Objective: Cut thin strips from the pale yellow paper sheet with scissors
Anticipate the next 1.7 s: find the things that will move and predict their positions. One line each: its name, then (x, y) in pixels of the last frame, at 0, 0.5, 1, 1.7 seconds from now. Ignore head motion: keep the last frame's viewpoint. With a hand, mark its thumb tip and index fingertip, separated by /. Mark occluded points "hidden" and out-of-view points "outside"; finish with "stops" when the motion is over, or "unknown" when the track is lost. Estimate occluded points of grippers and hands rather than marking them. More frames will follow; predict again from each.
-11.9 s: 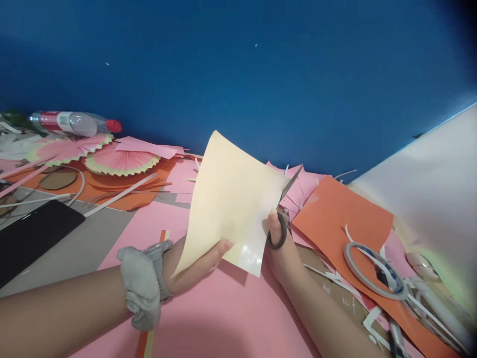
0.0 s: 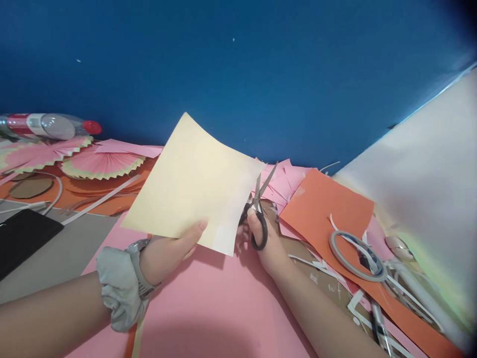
pale yellow paper sheet: (196, 189) (202, 197) (205, 193) (208, 195)
black-handled scissors: (256, 202) (263, 202) (268, 201) (271, 201)
left hand: (207, 222)/(208, 216) (210, 232)/(214, 224) (207, 240)/(208, 222) (211, 240)/(210, 225)

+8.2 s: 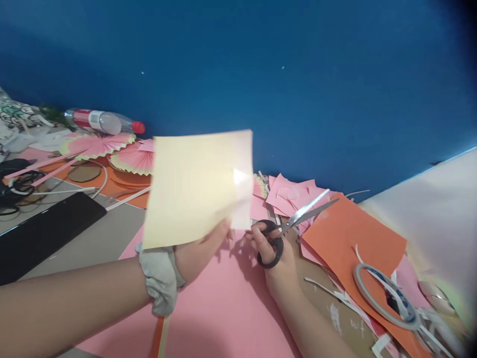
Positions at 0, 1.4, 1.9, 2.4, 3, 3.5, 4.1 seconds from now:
pale yellow paper sheet: (200, 186) hidden (189, 187) (190, 193) (191, 196) stops
black-handled scissors: (283, 228) (249, 235) (242, 243) stops
right hand: (252, 227)/(250, 234) (245, 251)/(226, 248) (241, 264)/(220, 263) (238, 265)/(220, 263) (240, 264)/(221, 264) (240, 264)/(223, 264) (244, 268)/(224, 269)

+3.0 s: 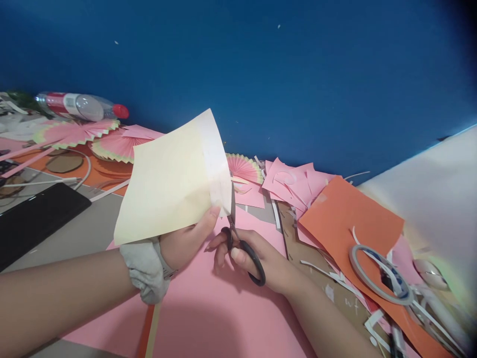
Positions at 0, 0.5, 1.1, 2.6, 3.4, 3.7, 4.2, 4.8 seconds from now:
pale yellow paper sheet: (176, 182) (177, 185) (176, 184) (182, 200) (183, 197) stops
right hand: (229, 251)/(212, 252) (229, 251)/(213, 252) (233, 255)/(216, 256) (233, 250)/(219, 256) (232, 249)/(223, 258) stops

